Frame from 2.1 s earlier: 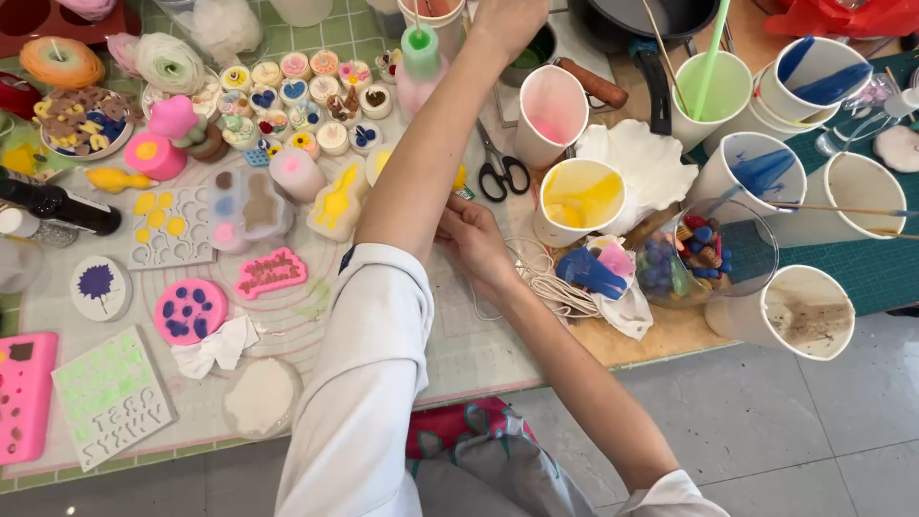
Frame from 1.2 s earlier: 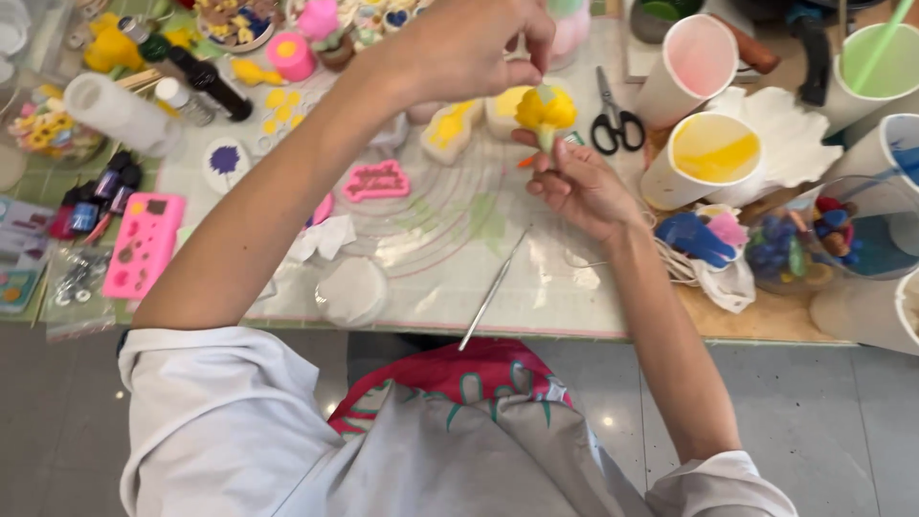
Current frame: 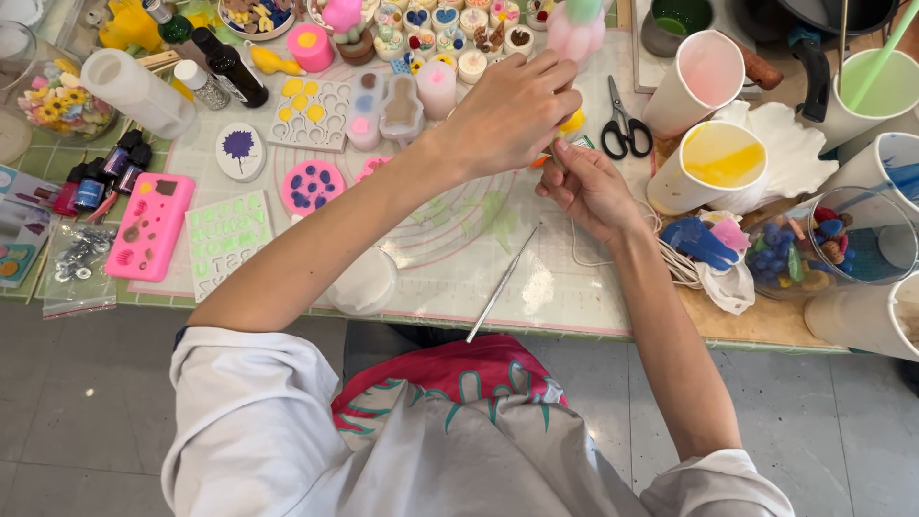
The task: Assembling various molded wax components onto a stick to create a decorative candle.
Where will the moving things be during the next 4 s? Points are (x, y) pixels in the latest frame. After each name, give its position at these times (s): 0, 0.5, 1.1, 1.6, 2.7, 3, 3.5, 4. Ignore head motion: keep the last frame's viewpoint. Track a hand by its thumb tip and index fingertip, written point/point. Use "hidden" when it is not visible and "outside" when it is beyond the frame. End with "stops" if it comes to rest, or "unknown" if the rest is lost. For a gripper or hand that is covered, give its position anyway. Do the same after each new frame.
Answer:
yellow and green wax flower candle on a stick: (572, 121) (559, 113) (571, 112) (580, 114) (603, 113) (595, 115) stops
left hand: (546, 122)/(556, 108) (553, 134)/(554, 77) (564, 138)/(562, 78) (577, 146)/(567, 68) (555, 182)/(551, 155) (572, 194)/(558, 162) (585, 209)/(559, 155) (577, 201)/(565, 151)
right hand: (564, 139)/(552, 163) (567, 138)/(541, 152) (584, 132)/(557, 163) (590, 136)/(556, 158) (595, 138)/(566, 130) (594, 140)/(565, 132) (578, 153)/(558, 148) (583, 148)/(563, 141)

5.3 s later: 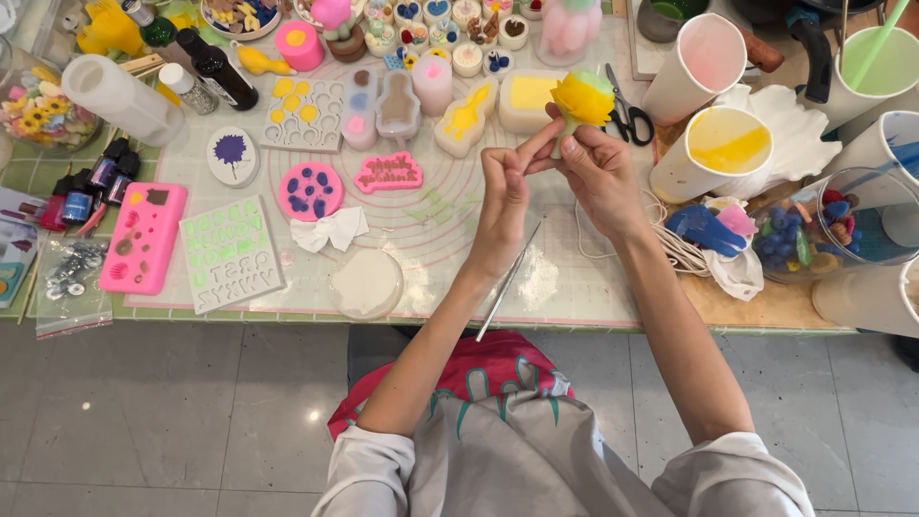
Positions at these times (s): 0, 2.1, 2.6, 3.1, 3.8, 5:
yellow and green wax flower candle on a stick: (583, 101) hidden (569, 114) (555, 92) (569, 89) (566, 84)
right hand: (566, 140)/(545, 122) (544, 141)/(527, 132) (546, 138)/(527, 134) (568, 121)/(533, 119) (567, 116)/(532, 119) (573, 114)/(553, 134)

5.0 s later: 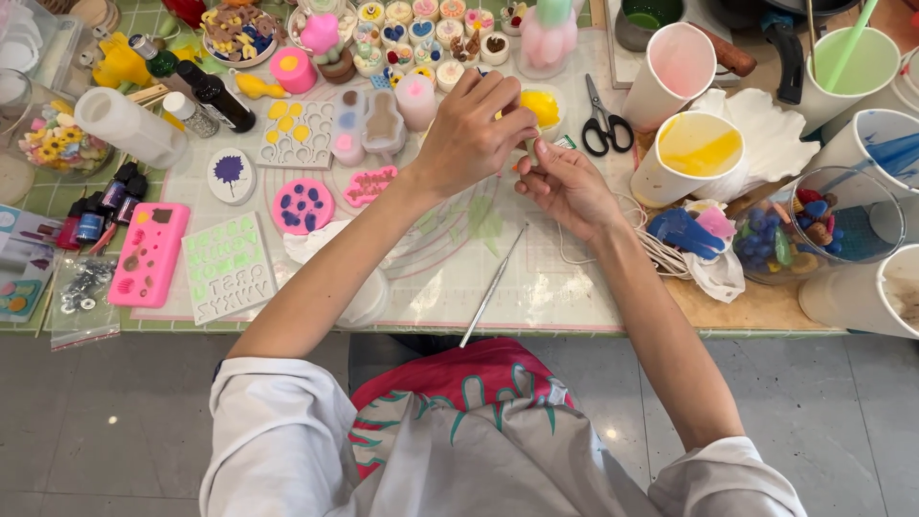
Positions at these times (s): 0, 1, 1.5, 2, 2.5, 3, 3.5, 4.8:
yellow and green wax flower candle on a stick: (537, 111) (540, 107) (541, 113) (540, 114) (538, 132) (537, 143) (538, 150) (583, 101)
left hand: (531, 133)/(522, 126) (530, 131)/(524, 132) (531, 139)/(521, 140) (524, 148)/(514, 140) (535, 157)/(516, 149) (531, 163)/(506, 152) (529, 162)/(515, 151) (542, 164)/(547, 124)
right hand: (545, 139)/(527, 159) (534, 150)/(520, 143) (528, 157)/(516, 157) (536, 157)/(523, 166) (551, 161)/(527, 172) (544, 166)/(527, 180) (536, 170)/(523, 174) (580, 129)/(557, 114)

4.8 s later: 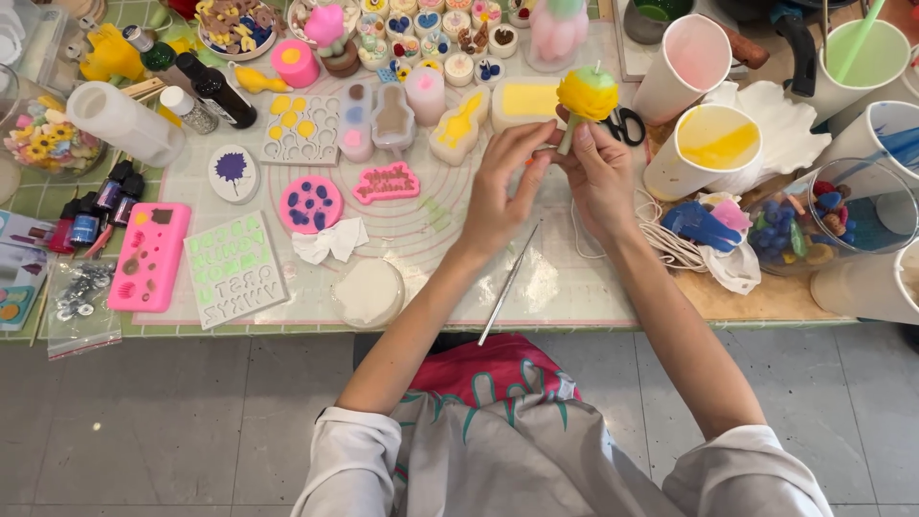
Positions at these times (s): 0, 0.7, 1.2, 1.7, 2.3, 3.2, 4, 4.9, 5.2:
yellow and green wax flower candle on a stick: (587, 96) (586, 94) (586, 105) (584, 111) (585, 105) (587, 117) (590, 112) stops
left hand: (548, 163)/(554, 121) (569, 175)/(566, 123) (558, 155)/(563, 155) (552, 160)/(571, 181) (565, 165)/(575, 175) (566, 166)/(549, 169) (560, 164)/(562, 165) (557, 159)/(563, 158) (558, 160)/(569, 159)
right hand: (584, 126)/(560, 109) (583, 125)/(556, 111) (576, 134)/(552, 126) (586, 138)/(557, 149) (591, 136)/(560, 140) (570, 137)/(550, 126) (581, 135)/(544, 129) (575, 140)/(537, 138) (579, 137)/(549, 153)

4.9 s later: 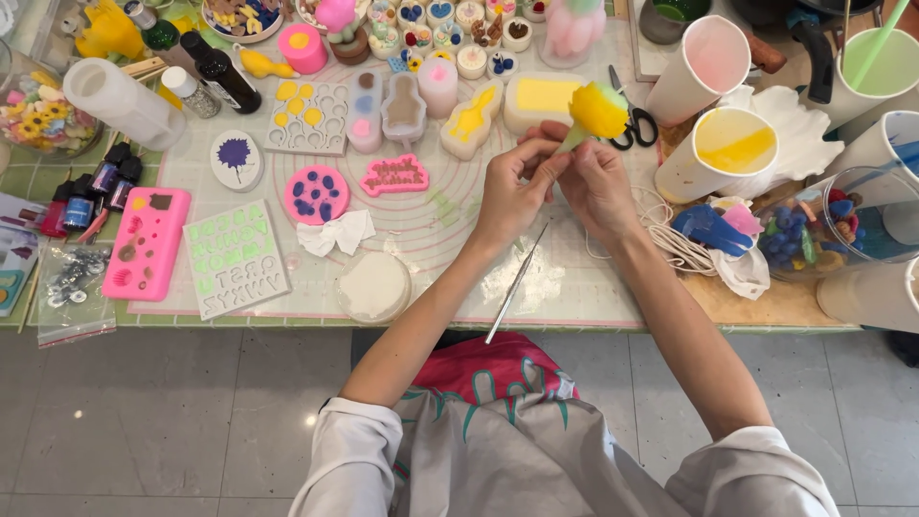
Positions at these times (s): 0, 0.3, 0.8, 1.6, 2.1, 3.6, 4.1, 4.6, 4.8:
yellow and green wax flower candle on a stick: (597, 112) (602, 108) (609, 114) (628, 119) (603, 117) (591, 110) (592, 112) (598, 114) (603, 118)
left hand: (566, 157)/(572, 157) (567, 159)/(578, 158) (555, 150)/(579, 162) (563, 149)/(586, 151) (550, 144)/(564, 176) (569, 159)/(570, 167) (557, 148)/(577, 164) (565, 153)/(573, 177) (559, 149)/(575, 167)
right hand: (586, 139)/(547, 135) (590, 136)/(558, 150) (586, 139)/(554, 144) (590, 138)/(568, 140) (585, 137)/(553, 154) (581, 139)/(544, 137) (582, 135)/(540, 125) (590, 128)/(549, 129) (588, 135)/(551, 125)

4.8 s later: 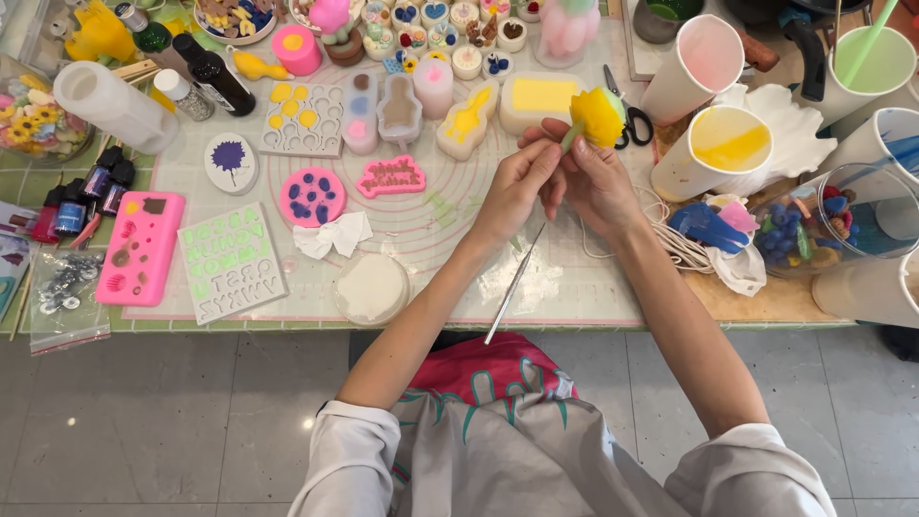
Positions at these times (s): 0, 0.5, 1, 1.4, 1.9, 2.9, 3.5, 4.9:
left hand: (554, 149)/(570, 167) (568, 156)/(577, 164) (568, 158)/(571, 151) (570, 156)/(565, 146) (562, 155)/(566, 184) (560, 153)/(570, 180) (575, 162)/(578, 168) (564, 157)/(560, 146)
right hand: (582, 135)/(545, 125) (591, 136)/(562, 135) (586, 136)/(558, 130) (583, 138)/(551, 130) (588, 141)/(548, 137) (593, 140)/(549, 132) (595, 138)/(563, 135) (575, 148)/(548, 121)

